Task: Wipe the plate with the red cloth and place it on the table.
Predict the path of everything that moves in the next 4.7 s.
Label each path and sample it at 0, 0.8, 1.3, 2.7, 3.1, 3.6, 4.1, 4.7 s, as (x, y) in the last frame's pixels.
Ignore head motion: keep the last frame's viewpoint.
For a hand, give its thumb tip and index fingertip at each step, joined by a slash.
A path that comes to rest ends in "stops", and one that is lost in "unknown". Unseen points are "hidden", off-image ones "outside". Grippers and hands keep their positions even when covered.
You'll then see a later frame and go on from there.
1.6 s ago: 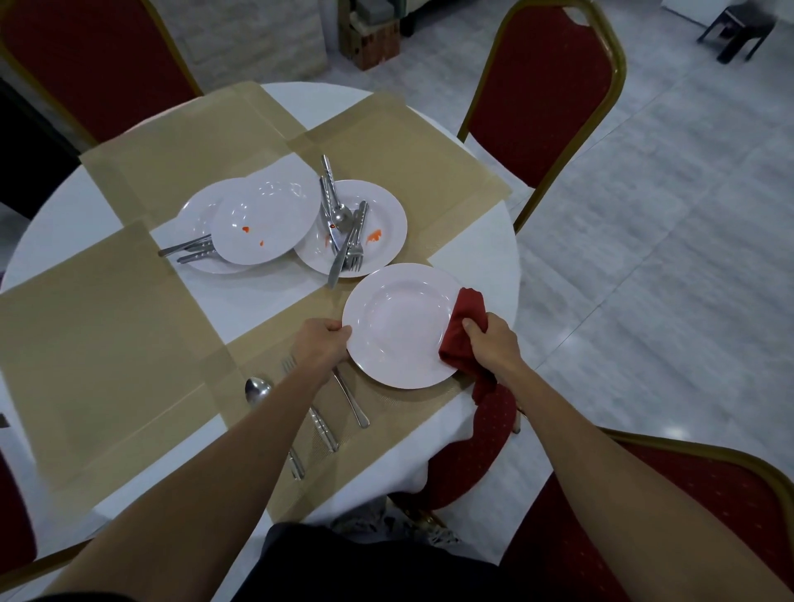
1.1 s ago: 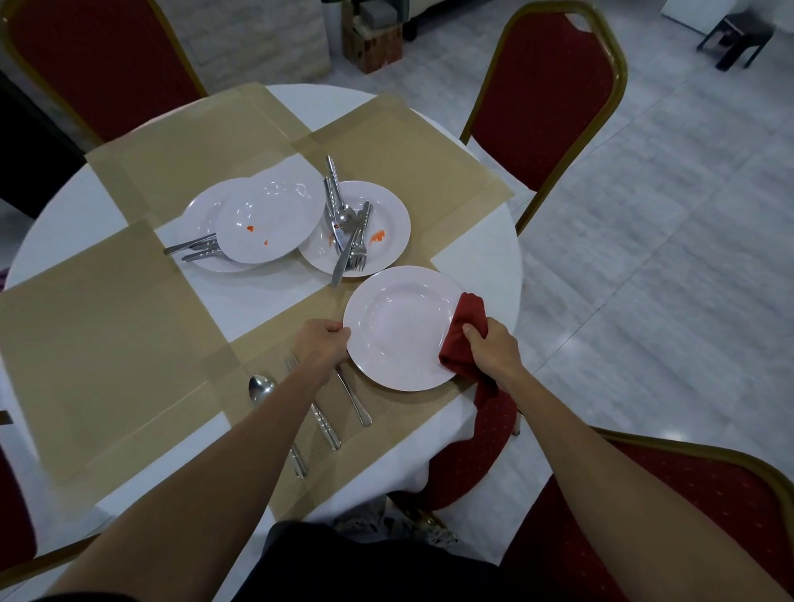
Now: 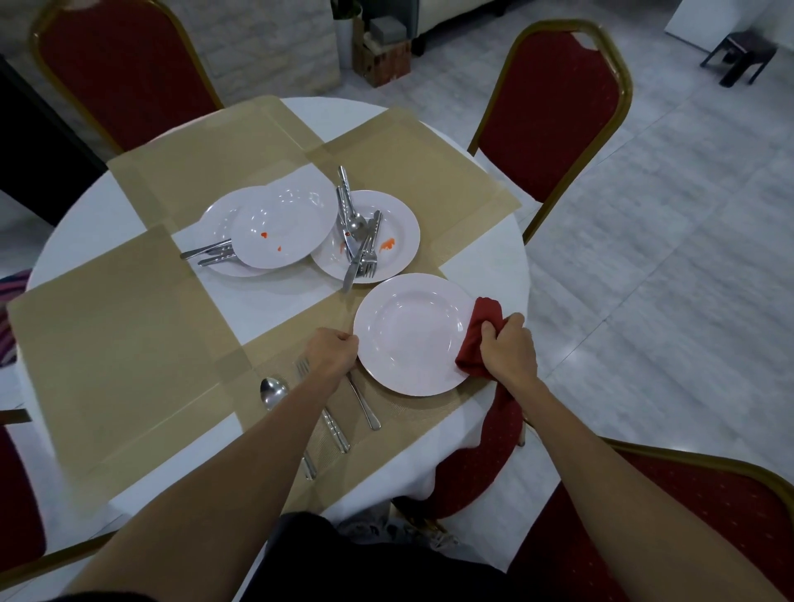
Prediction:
white dinner plate: (284, 220) (284, 220) (284, 220) (179, 322) (159, 315) (180, 337) (176, 320) (182, 312)
red cloth: (478, 338) (353, 341) (344, 332) (195, 287) (78, 347) (125, 324) (175, 292) (157, 264)
left hand: (351, 341)/(359, 350) (278, 353)/(283, 354) (258, 310)/(265, 312) (63, 305)/(100, 315) (11, 294)/(70, 305) (58, 293)/(93, 311) (56, 282)/(85, 306) (46, 262)/(84, 290)
right hand: (488, 321)/(502, 328) (365, 310)/(364, 323) (345, 299)/(322, 318) (202, 245)/(224, 252) (73, 344)/(71, 338) (127, 309)/(136, 310) (186, 269)/(187, 263) (158, 304)/(150, 269)

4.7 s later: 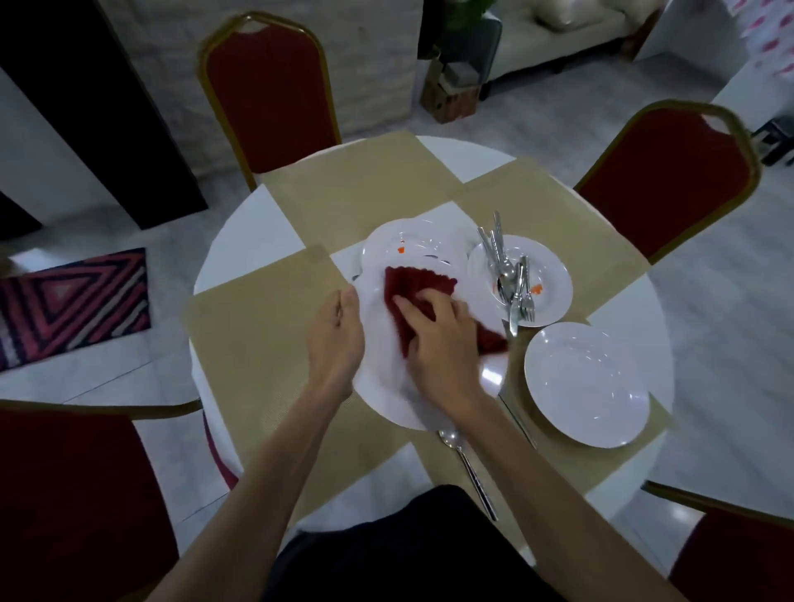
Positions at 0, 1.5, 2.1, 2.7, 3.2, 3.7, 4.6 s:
white dinner plate: (426, 344) (414, 344) (426, 364) (423, 366) (447, 409) (409, 408) (472, 421)
red cloth: (419, 298) (382, 390) (400, 363) (379, 418) (433, 334) (450, 358) (480, 353)
left hand: (342, 287)/(358, 315) (339, 288)/(356, 319) (350, 302)/(365, 329) (354, 300)/(369, 328) (405, 351)/(404, 332) (386, 352)/(402, 338) (464, 347)/(452, 352)
right hand: (423, 336)/(403, 300) (387, 423)/(383, 396) (420, 354)/(425, 327) (382, 400)/(365, 376) (455, 310)/(449, 292) (434, 350)/(459, 338) (457, 363)/(456, 339)

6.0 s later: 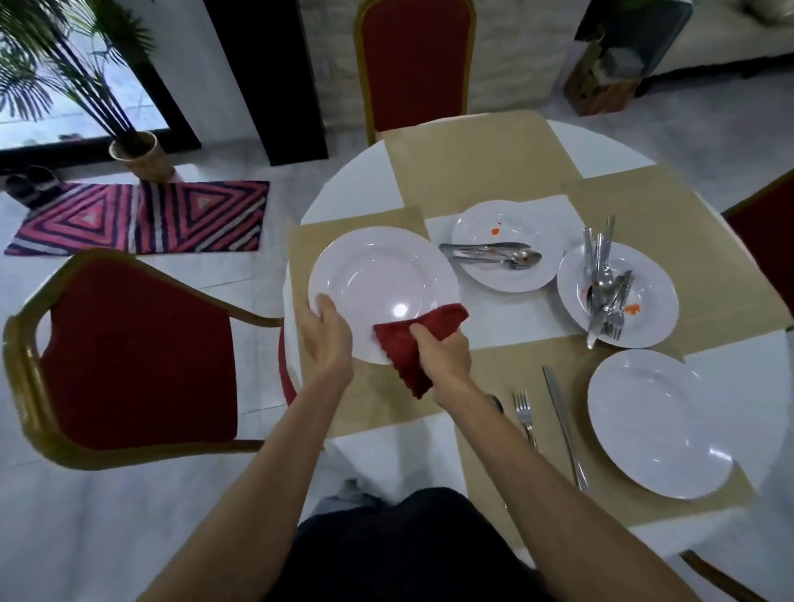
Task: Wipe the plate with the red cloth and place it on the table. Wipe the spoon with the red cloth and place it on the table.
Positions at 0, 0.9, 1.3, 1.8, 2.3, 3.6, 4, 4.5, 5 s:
white dinner plate: (383, 294) (380, 357) stops
red cloth: (412, 344) (417, 395) (417, 395) (445, 348) (495, 309) (550, 322) (492, 307) (451, 351) (479, 286)
silver spoon: (504, 257) (504, 257) (504, 257) (504, 257) (504, 257) (511, 251) (466, 338) (426, 302) (434, 291)
left hand: (321, 295)/(314, 291) (321, 364)/(325, 373) (323, 363)/(324, 365) (319, 343)/(309, 332) (428, 268)/(436, 267) (498, 258)/(489, 264) (471, 332)/(481, 340) (423, 288)/(415, 294) (415, 282)/(401, 304)
right hand: (414, 327)/(420, 332) (416, 376)/(431, 381) (416, 373)/(429, 379) (445, 333)/(461, 335) (517, 294)/(509, 299) (566, 318)/(538, 313) (502, 300)/(488, 302) (445, 345)/(444, 341) (475, 277)/(476, 272)

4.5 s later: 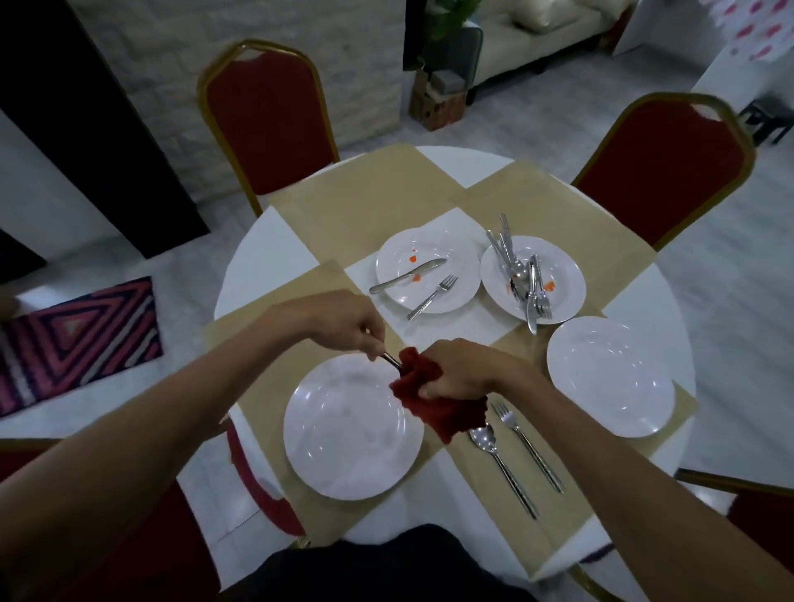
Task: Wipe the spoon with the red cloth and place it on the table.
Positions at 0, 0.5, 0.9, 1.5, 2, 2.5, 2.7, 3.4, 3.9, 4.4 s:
red cloth: (432, 397) (432, 324) (416, 339) (395, 378) (405, 343) (379, 369) (379, 382) (377, 405) (356, 395) (381, 358)
silver spoon: (391, 360) (395, 347) (391, 361) (366, 375) (373, 359) (405, 406) (399, 416) (350, 363) (320, 346) (308, 332)
left hand: (384, 348)/(377, 357) (374, 346)/(369, 373) (384, 361)/(387, 385) (356, 362)/(345, 377) (366, 359)/(368, 380) (354, 336)/(368, 345) (363, 355)/(365, 373) (325, 325)/(320, 350) (334, 344)/(341, 362) (321, 349)/(318, 354)
right hand: (424, 394)/(421, 390) (425, 317)/(424, 312) (415, 330)/(413, 329) (393, 382)/(399, 375) (403, 332)/(399, 336) (373, 367)/(371, 373) (370, 378)/(367, 382) (366, 389)/(358, 385) (345, 380)/(339, 381) (381, 334)/(370, 350)

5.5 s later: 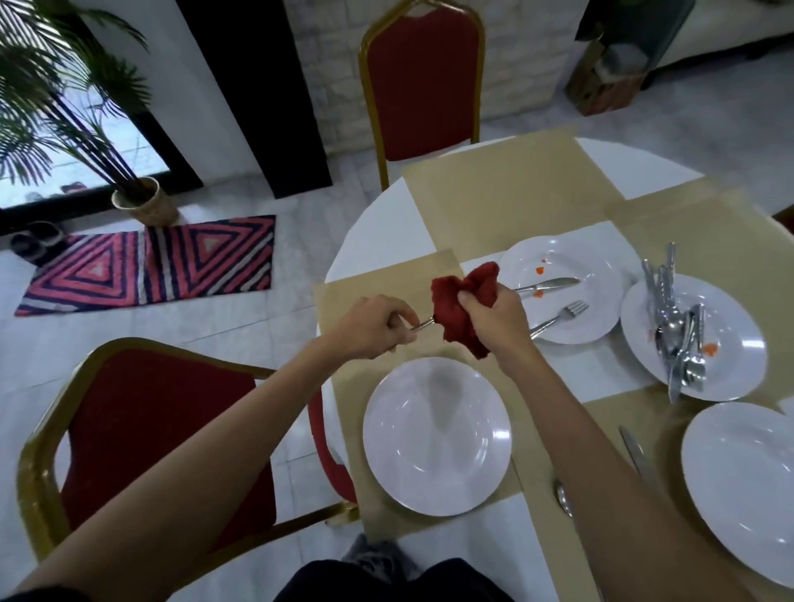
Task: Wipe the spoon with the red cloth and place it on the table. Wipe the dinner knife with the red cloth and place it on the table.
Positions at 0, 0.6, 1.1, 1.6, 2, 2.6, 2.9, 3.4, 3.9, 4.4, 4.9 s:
red cloth: (460, 307) (420, 302) (413, 317) (414, 323) (420, 304) (562, 331) (612, 347) (605, 353) (583, 346) (551, 306) (438, 316)
silver spoon: (424, 324) (393, 288) (385, 289) (389, 290) (394, 282) (382, 289) stops
silver dinner knife: (536, 287) (536, 287) (536, 287) (536, 287) (536, 287) (536, 287) (538, 286) (527, 288) (550, 296) (526, 334) (454, 311)
left hand: (413, 335)/(413, 327) (379, 293)/(382, 288) (370, 292)/(373, 286) (372, 293)/(381, 287) (391, 280)/(395, 275) (520, 299)/(523, 302) (542, 310)/(540, 316) (519, 293)/(508, 291) (546, 312)/(549, 327) (498, 346)/(498, 366) (420, 342)/(423, 353)
right hand: (456, 293)/(459, 290) (423, 291)/(421, 289) (411, 306)/(411, 304) (413, 313)/(413, 310) (425, 282)/(429, 285) (571, 314)/(574, 308) (637, 322)/(627, 321) (625, 328)/(613, 329) (611, 334)/(581, 337) (566, 293)/(554, 296) (449, 300)/(435, 299)

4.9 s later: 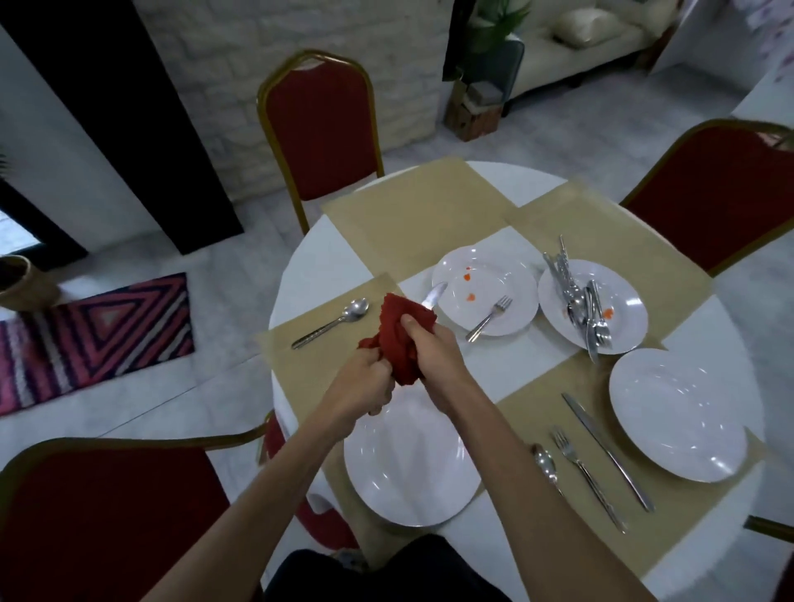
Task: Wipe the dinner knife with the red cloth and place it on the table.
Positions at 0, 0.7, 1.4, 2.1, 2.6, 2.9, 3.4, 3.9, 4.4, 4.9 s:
red cloth: (398, 335) (401, 324) (381, 370) (369, 386) (364, 408) (360, 408) (360, 415) (355, 426) (391, 409) (408, 389)
silver dinner knife: (411, 328) (385, 359) (399, 368) (388, 386) (363, 364) (347, 346) (347, 363) (346, 365) (350, 354) (376, 379)
left hand: (388, 362)/(394, 371) (375, 369)/(374, 400) (375, 309)/(369, 334) (375, 329)/(370, 336) (358, 327)/(358, 336) (329, 305)/(346, 320) (353, 371)/(355, 376) (347, 364)/(349, 368) (359, 358)/(358, 356) (370, 377)/(372, 375)
right hand: (404, 318)/(392, 320) (408, 306)/(400, 310) (381, 334)/(366, 355) (369, 356)/(352, 372) (369, 377)/(350, 393) (358, 372)/(341, 395) (358, 395)/(365, 386) (354, 403)/(358, 404) (399, 386)/(397, 395) (413, 368)/(413, 371)

